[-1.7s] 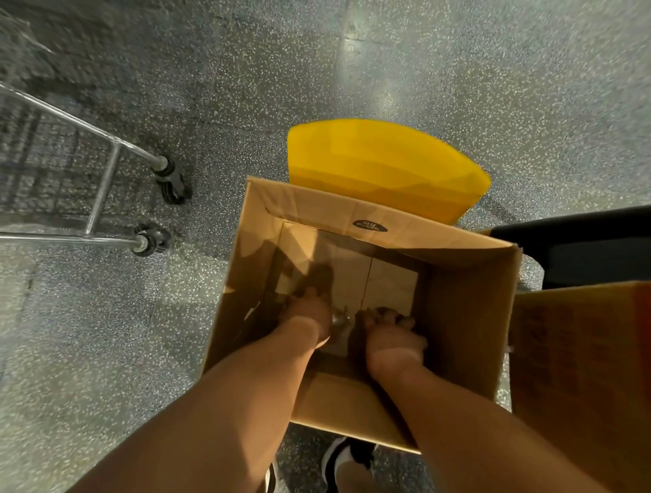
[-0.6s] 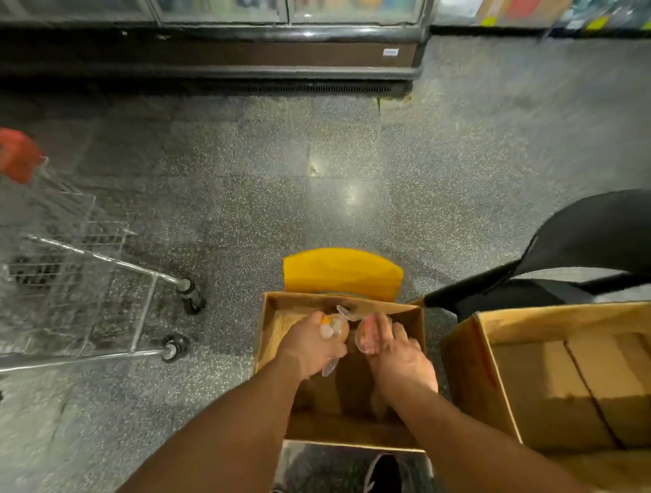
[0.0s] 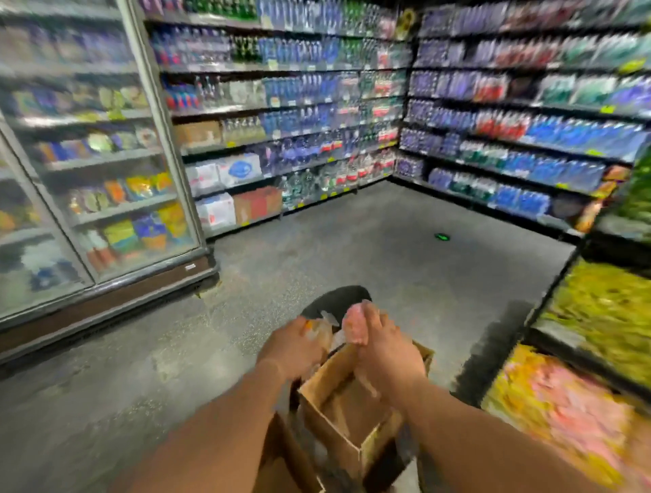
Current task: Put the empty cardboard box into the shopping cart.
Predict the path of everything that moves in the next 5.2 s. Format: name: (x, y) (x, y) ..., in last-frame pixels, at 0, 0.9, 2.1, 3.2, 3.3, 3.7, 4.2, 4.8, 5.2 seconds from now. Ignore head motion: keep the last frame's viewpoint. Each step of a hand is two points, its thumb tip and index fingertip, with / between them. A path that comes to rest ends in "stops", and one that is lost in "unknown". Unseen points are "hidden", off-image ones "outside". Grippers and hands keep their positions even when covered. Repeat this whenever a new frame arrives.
pale orange fruit jelly cup: (317, 331) outside hidden hidden hidden hidden hidden hidden hidden
left hand: (322, 350)/(311, 328) outside unknown

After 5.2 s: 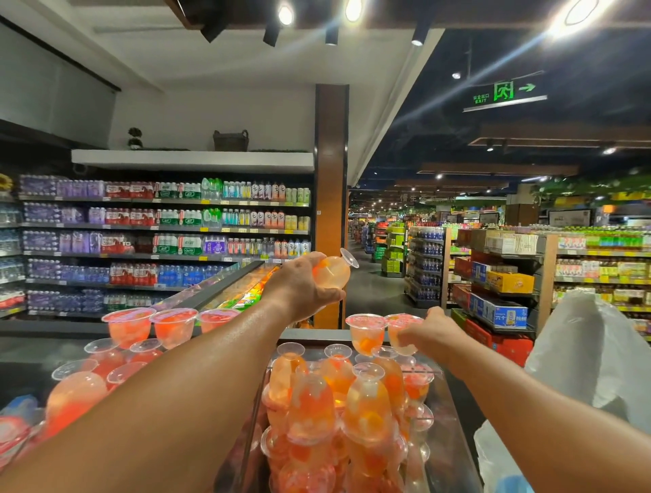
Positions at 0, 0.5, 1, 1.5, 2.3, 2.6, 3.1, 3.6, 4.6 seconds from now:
orange fruit jelly cup: (367, 334) (367, 334) (367, 334) (367, 334) (344, 334) (341, 333) stops
pale fruit jelly cup: (404, 332) (405, 333) (405, 333) (405, 333) (405, 333) (407, 337) (377, 335) (379, 330) (372, 335)
pale orange fruit jelly cup: (332, 272) (334, 289) (365, 272) (371, 285) (442, 298) (451, 312) (412, 330) (415, 329) (416, 342)
orange fruit jelly cup: hidden hidden (314, 321) (311, 334) hidden hidden hidden hidden (295, 328)
left hand: (345, 289)/(324, 251) (340, 315)/(336, 278) (317, 305)/(336, 311) (317, 326)/(339, 316) (380, 331)/(366, 299) (425, 336)/(410, 313) (389, 333)/(381, 308) (392, 336)/(376, 297) (326, 450)/(290, 387)
right hand: (396, 339)/(427, 317) (333, 307)/(331, 278) (357, 287)/(367, 256) (354, 292)/(380, 266) (426, 301)/(456, 280) (435, 316)/(464, 293) (398, 344)/(419, 308) (395, 351)/(428, 298) (341, 437)/(392, 397)

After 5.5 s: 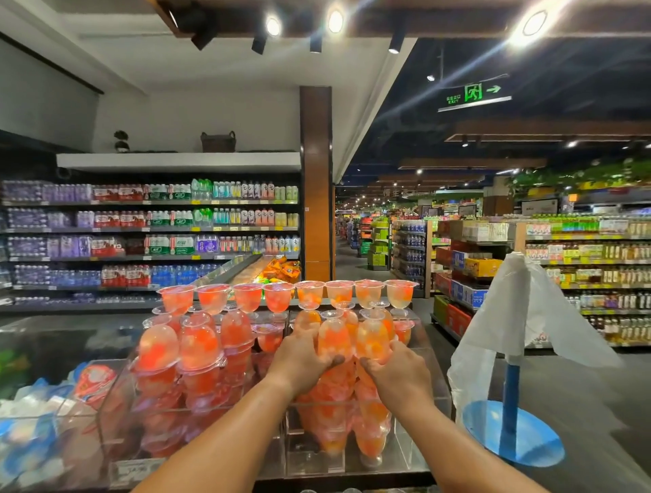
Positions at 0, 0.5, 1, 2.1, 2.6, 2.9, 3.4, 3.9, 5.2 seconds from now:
left hand: (346, 353)/(335, 342) (343, 353)/(330, 336) (343, 348)/(334, 329) (334, 303)/(339, 306) (325, 298)/(335, 288) (227, 277)/(234, 270) (208, 280)/(232, 269) (166, 277)/(170, 276) (157, 379)/(152, 351)
right hand: (362, 352)/(381, 354) (360, 349)/(384, 334) (356, 351)/(387, 327) (380, 325)/(384, 307) (386, 314)/(393, 304) (335, 276)/(338, 267) (279, 293)/(275, 291) (224, 293)/(232, 281) (171, 365)/(220, 321)

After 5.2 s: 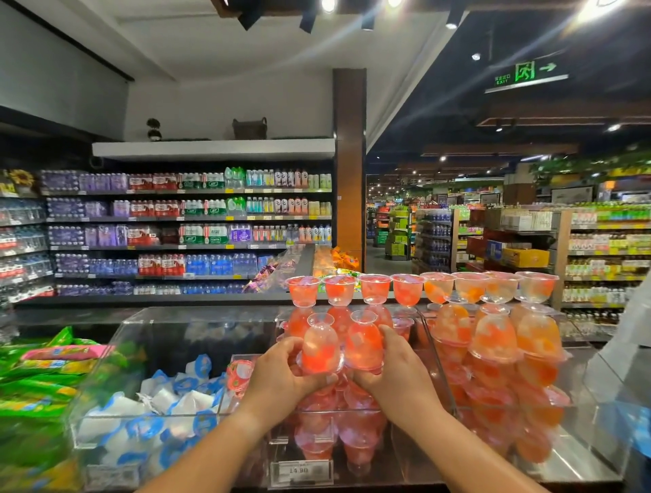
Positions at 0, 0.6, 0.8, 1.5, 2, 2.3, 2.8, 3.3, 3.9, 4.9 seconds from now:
left hand: (340, 379)/(320, 348) (334, 363)/(323, 350) (338, 356)/(324, 347) (340, 373)/(313, 346) (338, 371)/(309, 337) (338, 372)/(313, 339) (337, 380)/(307, 339) (346, 384)/(297, 340) outside/(384, 457) unknown
right hand: (345, 364)/(378, 316) (352, 360)/(384, 319) (355, 357)/(385, 321) (355, 363)/(386, 331) (352, 365)/(384, 331) (352, 364)/(385, 330) (350, 364)/(389, 327) (392, 393)/(428, 341) outside/(640, 457) unknown

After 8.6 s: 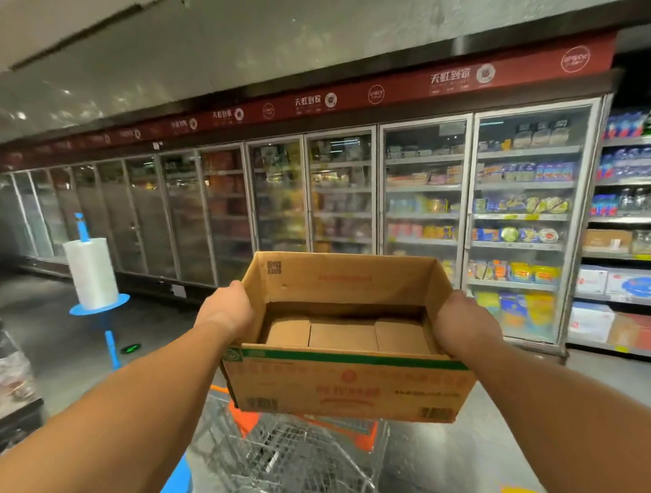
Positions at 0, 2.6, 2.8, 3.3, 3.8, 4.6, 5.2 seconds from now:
cardboard box with green stripe: (348, 335) (308, 428) (312, 416) stops
left hand: (247, 300)/(242, 296) (279, 388)/(275, 385) (283, 366)/(287, 359) (349, 382)/(353, 368) (511, 458)/(513, 413) outside/(521, 481) outside
right hand: (451, 308)/(454, 307) (336, 397)/(348, 383) (333, 378)/(349, 363) (396, 404)/(427, 385) outside outside outside

